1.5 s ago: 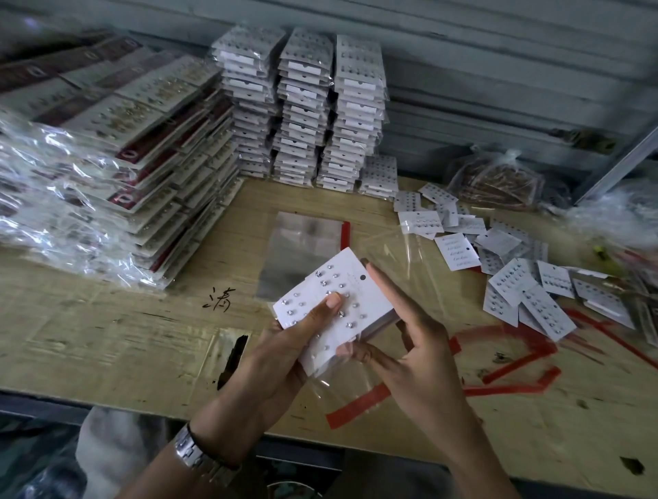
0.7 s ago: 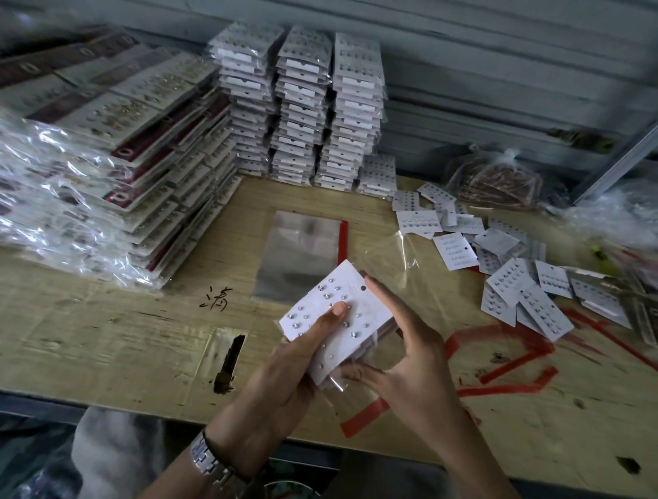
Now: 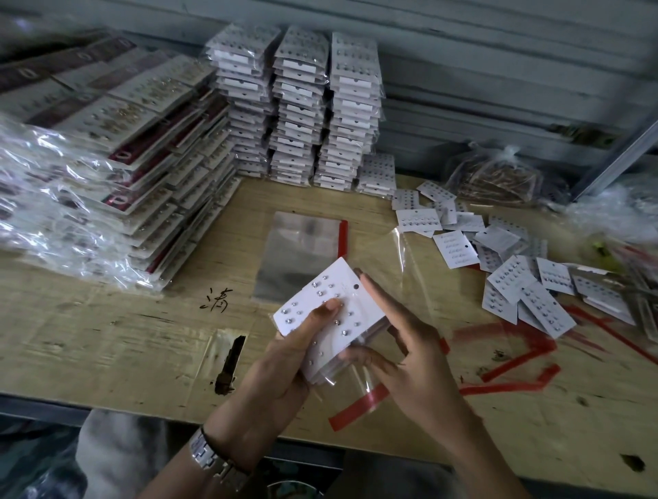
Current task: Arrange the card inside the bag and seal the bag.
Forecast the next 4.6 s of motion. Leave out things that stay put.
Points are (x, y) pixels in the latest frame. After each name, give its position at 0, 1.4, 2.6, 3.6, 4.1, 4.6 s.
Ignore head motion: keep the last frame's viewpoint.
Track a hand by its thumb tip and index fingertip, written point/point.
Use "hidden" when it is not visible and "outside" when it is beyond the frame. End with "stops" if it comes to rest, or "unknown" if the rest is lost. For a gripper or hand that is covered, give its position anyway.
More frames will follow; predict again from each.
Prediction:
clear plastic bag with red seal strip: (362, 327) (326, 286) (391, 342) (379, 327) (363, 300) (307, 256)
bunch of white earring cards: (330, 318) (299, 293) (360, 346) (359, 337) (339, 317) (297, 284)
left hand: (345, 307)/(352, 304) (322, 300)/(305, 280) (379, 372)/(358, 311) (378, 331)/(367, 304) (350, 288)/(353, 279) (283, 261)/(308, 258)
right hand: (341, 349)/(368, 271) (425, 336)/(412, 344) (419, 343)/(424, 331) (381, 307)/(384, 287) (439, 233)/(434, 250) (470, 248)/(464, 235)

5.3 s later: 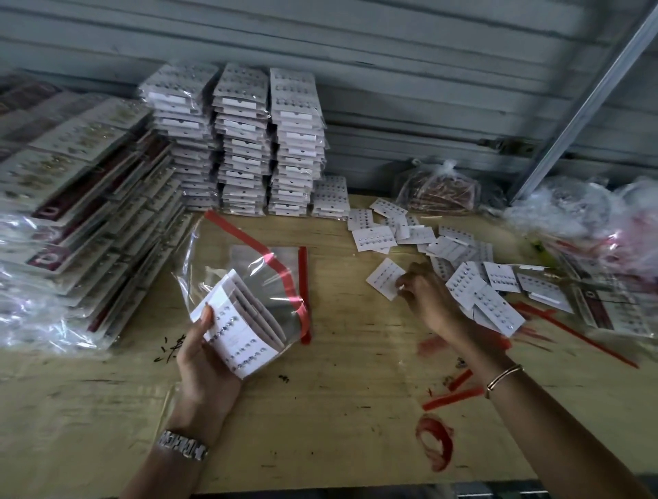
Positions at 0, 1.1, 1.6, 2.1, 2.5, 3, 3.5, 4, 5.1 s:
white earring card: (388, 279) (366, 303) (366, 303) (366, 303) hidden hidden hidden hidden hidden
white earring card: (373, 238) (370, 238) (374, 234) (369, 287) (367, 297) stops
white earring card: hidden hidden (375, 239) (375, 239) (375, 239) (375, 239) (373, 235) (389, 263) (367, 289)
left hand: (209, 306)/(239, 291) (217, 307)/(248, 294) stops
right hand: (404, 292)/(397, 282) (372, 254)/(365, 219) (370, 254)/(371, 207) (364, 309)/(356, 257) (362, 320)/(356, 263) (370, 265)/(376, 243) (383, 242)/(381, 245) (379, 244)/(374, 250) (370, 309)/(363, 261)

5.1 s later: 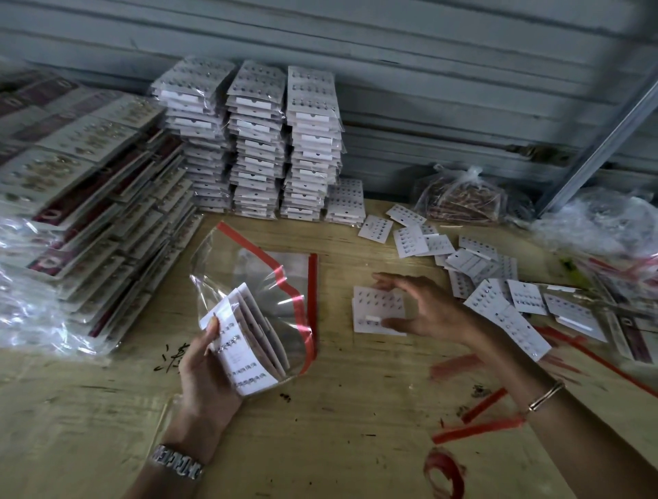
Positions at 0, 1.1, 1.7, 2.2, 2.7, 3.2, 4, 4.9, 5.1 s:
white earring card: (375, 228) (375, 228) (374, 228) (391, 239) (384, 271) (384, 271) (380, 308) (380, 313) (380, 314)
right hand: (381, 327)/(375, 273) (370, 302)/(368, 268) (380, 242)/(374, 243) (400, 255)/(398, 256) (393, 276)/(394, 281) (390, 286)/(372, 257) (372, 328)/(366, 285) (376, 311)/(371, 287) (376, 314)/(371, 289)

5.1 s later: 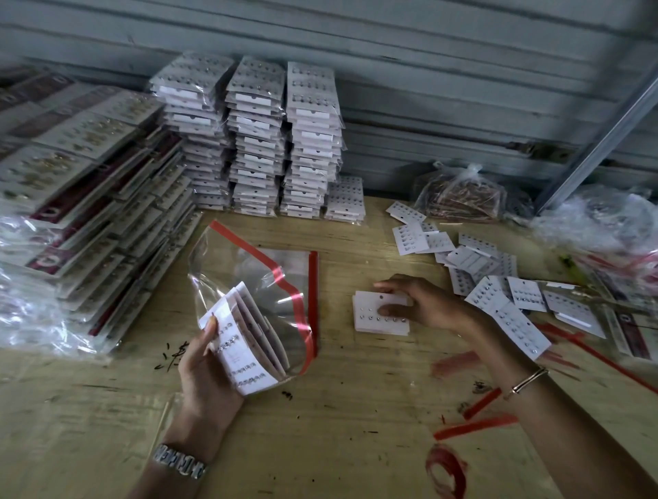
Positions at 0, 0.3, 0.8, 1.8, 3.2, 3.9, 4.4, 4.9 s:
clear plastic bag with red seal strip: (252, 305) (252, 305) (252, 305) (251, 303) (311, 321) (316, 326) (316, 337) (316, 340)
bunch of white earring cards: (244, 339) (244, 339) (244, 338) (243, 338) (295, 354) (298, 362) (297, 370) (296, 373)
white earring card: (381, 312) (386, 319) (390, 332) (387, 338) (377, 322) (386, 310) (394, 318) (390, 325)
left hand: (214, 321)/(249, 307) (214, 321)/(250, 309) (215, 319)/(250, 305) (216, 320)/(250, 305) (292, 334)/(294, 313) (298, 338)/(301, 314) (297, 344)/(303, 324) (300, 347)/(304, 324)
right hand: (377, 312)/(372, 286) (380, 326)/(376, 301) (387, 347)/(384, 312) (386, 341)/(363, 304) (367, 305)/(372, 294) (381, 292)/(380, 284) (397, 300)/(384, 289) (390, 305)/(386, 296)

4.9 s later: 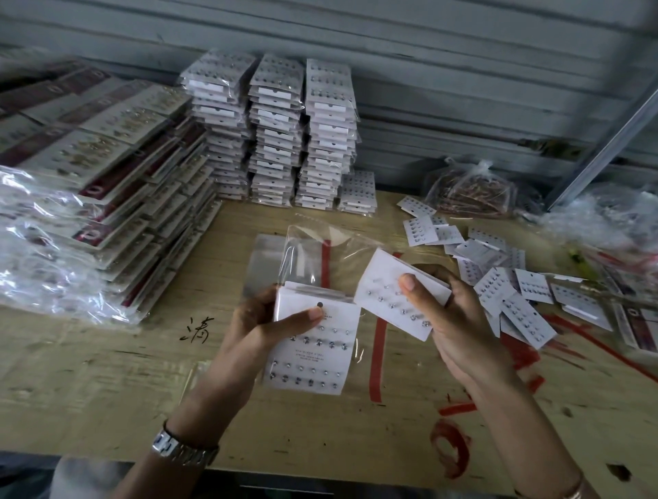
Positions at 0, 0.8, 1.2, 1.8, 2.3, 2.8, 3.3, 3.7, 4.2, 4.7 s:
clear plastic bag with red seal strip: (331, 311) (321, 315) (317, 311) (319, 315) (324, 325) (325, 326) (320, 333) (321, 346) (331, 336) (334, 339)
bunch of white earring cards: (313, 340) (301, 344) (300, 344) (302, 349) (305, 358) (304, 359) (300, 366) (297, 373) (310, 366) (312, 369)
white earring card: (401, 294) (392, 304) (395, 306) (388, 310) (384, 316) (384, 311) (376, 315) (369, 319) (381, 314) (381, 318)
left hand: (316, 315)/(320, 298) (308, 318)/(309, 304) (309, 326)/(305, 304) (313, 331)/(308, 308) (322, 341)/(319, 312) (321, 334)/(316, 313) (317, 341)/(315, 328) (307, 336)/(300, 331) (322, 341)/(318, 325) (323, 348)/(323, 327)
right hand: (401, 279)/(397, 272) (396, 288)/(388, 283) (402, 290)/(390, 287) (392, 297)/(386, 283) (383, 298)/(380, 290) (388, 296)/(386, 292) (379, 298)/(383, 294) (377, 319)/(378, 305) (387, 304)/(386, 306) (389, 321)/(395, 337)

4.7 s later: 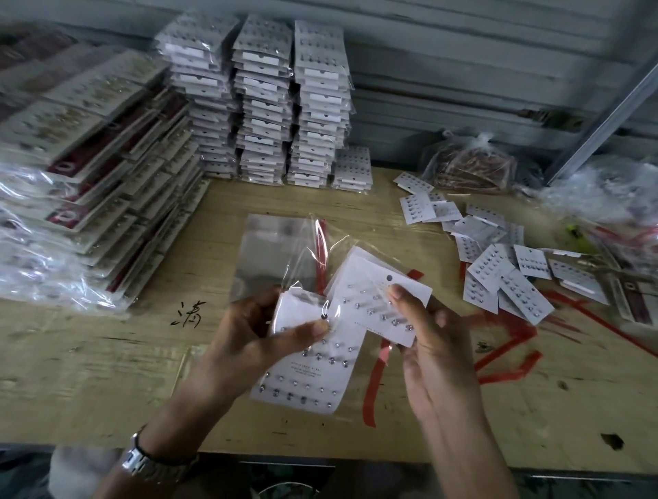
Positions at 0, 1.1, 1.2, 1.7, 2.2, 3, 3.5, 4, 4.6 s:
clear plastic bag with red seal strip: (331, 321) (320, 330) (320, 330) (325, 342) (330, 354) (334, 373) (336, 377) (329, 385) (316, 399)
bunch of white earring cards: (308, 352) (296, 358) (295, 357) (303, 365) (295, 376) (298, 396) (303, 407) (290, 414) (282, 414)
white earring card: (379, 298) (364, 298) (364, 297) (365, 300) (351, 295) (354, 310) (343, 315) (335, 318) (333, 330)
left hand: (319, 331)/(319, 309) (310, 328)/(314, 306) (308, 324)/(313, 306) (321, 331)/(323, 311) (315, 330)/(324, 324) (321, 344)/(340, 340) (328, 353)/(344, 343) (320, 358)/(337, 352) (301, 374)/(319, 377)
right hand: (388, 300)/(394, 317) (380, 296)/(372, 286) (383, 303)/(379, 299) (386, 299)/(373, 295) (374, 336)/(398, 271) (389, 345)/(389, 275) (376, 353)/(388, 300) (369, 351)/(371, 289) (344, 343)/(319, 311)

